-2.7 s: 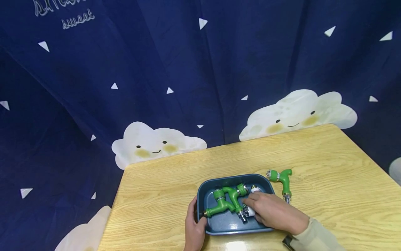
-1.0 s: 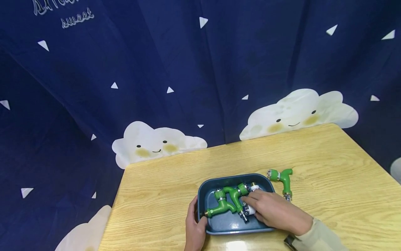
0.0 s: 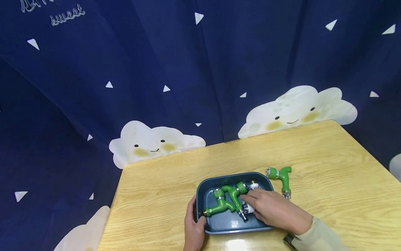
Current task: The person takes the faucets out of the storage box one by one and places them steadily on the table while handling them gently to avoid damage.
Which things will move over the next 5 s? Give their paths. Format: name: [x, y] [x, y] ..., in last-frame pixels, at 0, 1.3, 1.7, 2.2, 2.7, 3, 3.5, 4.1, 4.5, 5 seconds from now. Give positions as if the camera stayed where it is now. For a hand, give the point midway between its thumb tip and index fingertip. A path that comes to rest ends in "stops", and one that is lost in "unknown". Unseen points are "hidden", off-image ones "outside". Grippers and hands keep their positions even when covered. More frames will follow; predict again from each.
white faucet: [254, 197] [255, 195] [256, 195] [257, 194] [259, 192] [259, 191] [260, 191] [261, 190] stops
right hand: [248, 202] [250, 201] [250, 201] [251, 199] [253, 197] [253, 196] [254, 195] stops

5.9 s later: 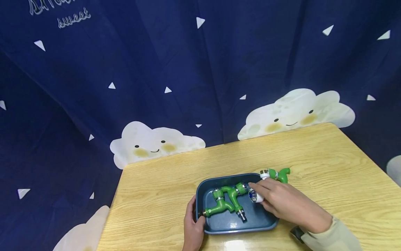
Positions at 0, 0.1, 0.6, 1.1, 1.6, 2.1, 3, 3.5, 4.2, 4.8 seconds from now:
white faucet: [263, 188] [264, 187] [266, 186] [268, 184] [271, 181] [275, 179] [283, 174] [286, 173] [290, 171] [292, 171]
right hand: [257, 192] [257, 192] [259, 190] [261, 188] [264, 185] [267, 183] [274, 177] [277, 176] [280, 174] [282, 172]

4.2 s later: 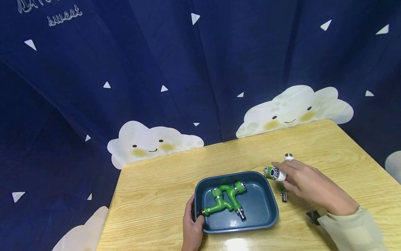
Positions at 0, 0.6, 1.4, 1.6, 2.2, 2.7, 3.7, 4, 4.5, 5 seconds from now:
white faucet: [288, 169] [291, 169] [294, 167] [296, 166] [298, 166] [299, 166] [300, 166] [299, 167] stops
right hand: [279, 173] [281, 170] [285, 169] [285, 168] [288, 167] [289, 168] [289, 168] [289, 169] [290, 170] [292, 171]

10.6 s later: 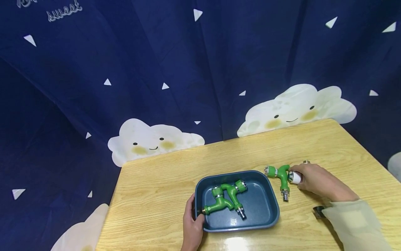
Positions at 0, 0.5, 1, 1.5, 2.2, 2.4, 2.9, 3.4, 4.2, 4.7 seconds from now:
right hand: [294, 179] [293, 179] [293, 178] [294, 177] [293, 175] [291, 174] [286, 172] [283, 172] [277, 175] [274, 175]

